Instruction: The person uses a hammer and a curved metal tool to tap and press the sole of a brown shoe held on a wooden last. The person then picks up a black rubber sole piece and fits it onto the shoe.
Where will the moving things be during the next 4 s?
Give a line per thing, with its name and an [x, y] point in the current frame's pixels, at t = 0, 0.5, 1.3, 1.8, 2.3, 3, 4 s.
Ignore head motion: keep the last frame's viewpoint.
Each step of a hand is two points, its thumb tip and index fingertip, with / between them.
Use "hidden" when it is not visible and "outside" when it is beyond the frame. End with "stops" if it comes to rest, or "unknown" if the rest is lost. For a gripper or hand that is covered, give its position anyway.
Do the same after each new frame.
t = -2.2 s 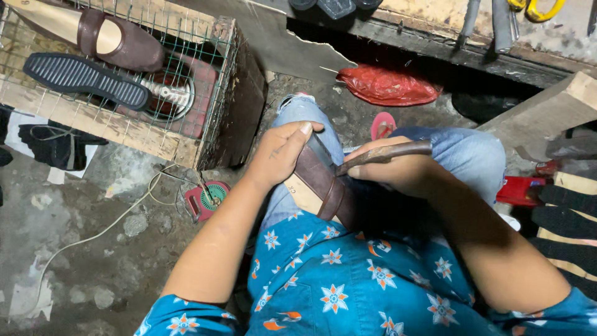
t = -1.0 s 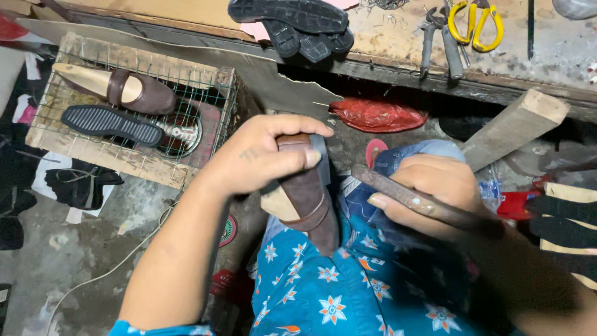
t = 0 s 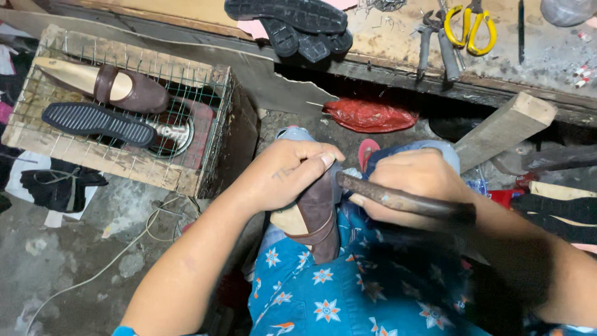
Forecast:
wooden-handled hammer with curved metal head: [410, 196] [411, 210] [416, 215] [420, 221] [400, 180] [408, 212] [459, 44]
brown shoe with black sole on a wooden last: [312, 207] [316, 220] [314, 188] [309, 201] [333, 200] [333, 227] [269, 164]
left hand: [327, 160]/[339, 161] [333, 192]/[342, 162] [333, 209]/[327, 161] [333, 232]/[324, 173] [321, 185]/[297, 142] [276, 180]/[271, 169] [264, 154]/[243, 114]
right hand: [359, 204]/[378, 201] [364, 217]/[380, 208] [366, 223]/[380, 213] [368, 240]/[398, 229] [360, 195]/[350, 165] [386, 215]/[373, 206] [423, 31]/[434, 18]

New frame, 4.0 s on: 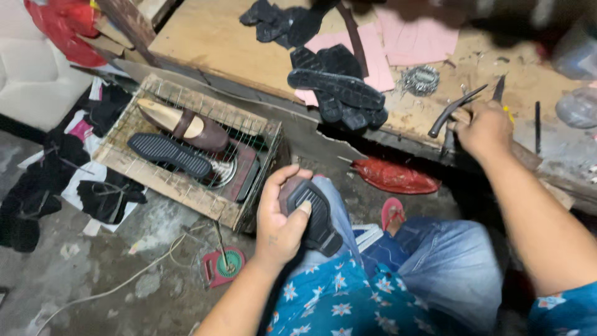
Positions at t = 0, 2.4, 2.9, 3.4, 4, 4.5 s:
wooden-handled hammer with curved metal head: [485, 131] [469, 124] stops
brown strapped shoe on a wooden last: hidden hidden hidden outside [343, 211] [340, 191]
right hand: [452, 117]/[462, 108] [398, 189]/[395, 175] unknown

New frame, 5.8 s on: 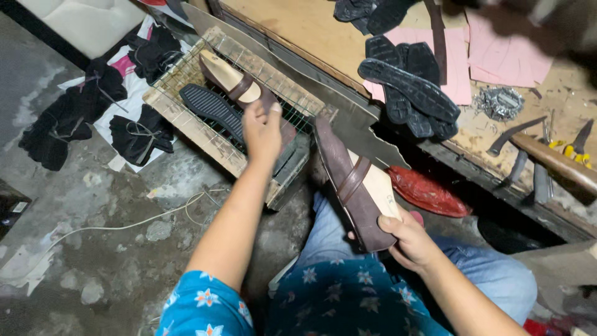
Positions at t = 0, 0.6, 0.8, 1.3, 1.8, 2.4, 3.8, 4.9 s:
brown strapped shoe on a wooden last: [239, 86] [210, 112] [197, 164] [234, 195] [312, 195] [333, 189] [343, 197] [385, 238]
brown strapped shoe on a wooden last: [356, 185] [292, 111] [245, 86] [235, 88] stops
left hand: [278, 100]/[261, 94] [178, 101]/[196, 86] [165, 157]/[181, 142] [202, 175]/[236, 159] [244, 162]/[284, 148] [314, 169]/[319, 142] [322, 175]/[332, 152] [349, 177]/[356, 166]
right hand: [384, 219]/[361, 197] [311, 136]/[311, 114] [260, 106]/[262, 80] [257, 108]/[268, 79] [358, 194]/[351, 182] [366, 215]/[363, 203] [360, 242]/[367, 210] [425, 218]/[415, 210]

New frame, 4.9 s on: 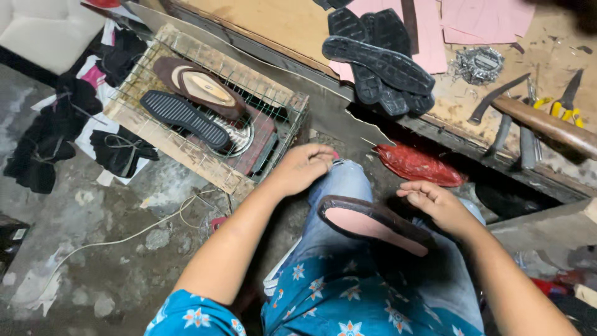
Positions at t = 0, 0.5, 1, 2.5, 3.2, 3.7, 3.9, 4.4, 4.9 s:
black ribbed rubber sole: [185, 119] [185, 119] [185, 119] [185, 119] [182, 115] [96, 177] [107, 212] [122, 207] [239, 181]
black ribbed rubber sole: hidden outside outside [283, 138] [294, 142] [182, 100] [151, 92] [188, 117] [193, 116]
left hand: [327, 165]/[334, 152] [347, 9]/[338, 3] outside [269, 147]/[273, 119] [234, 138]/[204, 121] [63, 216]/[88, 198] [66, 250]/[92, 227] [80, 252]/[115, 225] [156, 187]/[197, 171]
right hand: [411, 195]/[401, 187] [409, 181]/[397, 179] [402, 184]/[394, 181] [335, 180]/[328, 161] [324, 126]/[322, 118] [210, 81]/[209, 78] [193, 113]/[188, 104] [238, 141]/[226, 133] [282, 175]/[268, 156]

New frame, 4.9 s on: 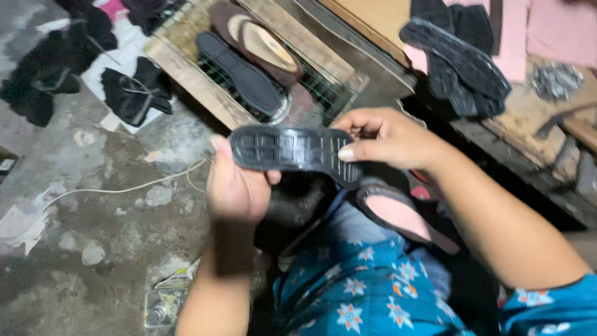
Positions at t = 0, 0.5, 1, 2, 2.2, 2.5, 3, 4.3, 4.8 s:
brown strapped shoe on a wooden last: [403, 217] [413, 217] [399, 167] [415, 192] [412, 191] [411, 192] [409, 189] [386, 181] [365, 161]
black ribbed rubber sole: [297, 153] [555, 241] [548, 232] [435, 213] [432, 209] [430, 208] [426, 205] [407, 186] [382, 150]
left hand: [212, 141]/[258, 133] [391, 200]/[386, 187] [402, 148]/[404, 108] [442, 197]/[435, 138] [437, 189]/[433, 141] [436, 186]/[431, 142] [433, 185]/[426, 141] [389, 134]/[388, 119] [341, 100]/[348, 104]
right hand: [347, 156]/[333, 133] [579, 216]/[560, 199] [543, 242]/[557, 230] [436, 198]/[435, 184] [434, 196]/[433, 182] [434, 195]/[433, 181] [431, 195]/[429, 180] [415, 202]/[413, 178] [395, 208]/[409, 171]

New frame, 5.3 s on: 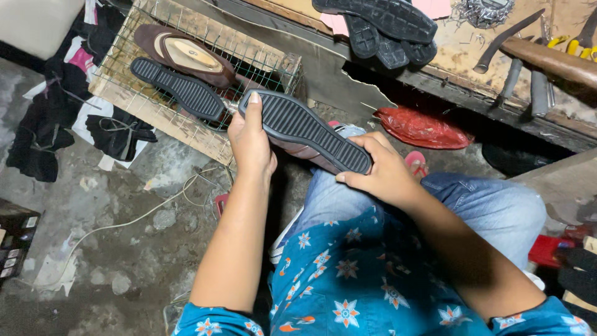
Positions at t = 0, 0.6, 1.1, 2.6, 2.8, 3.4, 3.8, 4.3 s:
brown strapped shoe on a wooden last: [303, 142] [293, 152] [334, 173] [348, 174] [339, 179] [341, 184] [342, 188] [339, 194]
black ribbed rubber sole: [306, 131] [296, 157] [350, 189] [358, 181] [350, 198] [350, 213] [350, 211] [346, 217]
left hand: [253, 97]/[264, 97] [254, 142]/[259, 130] [311, 237]/[306, 180] [352, 199]/[342, 184] [304, 153]/[320, 141] [325, 144]/[350, 143] [327, 145]/[352, 145] [347, 202]/[346, 151]
right hand: [341, 180]/[349, 143] [337, 205]/[346, 167] [369, 176]/[361, 160] [372, 138]/[362, 131] [364, 168]/[353, 157] [358, 205]/[361, 176] [358, 200]/[358, 175] [353, 209]/[357, 182]

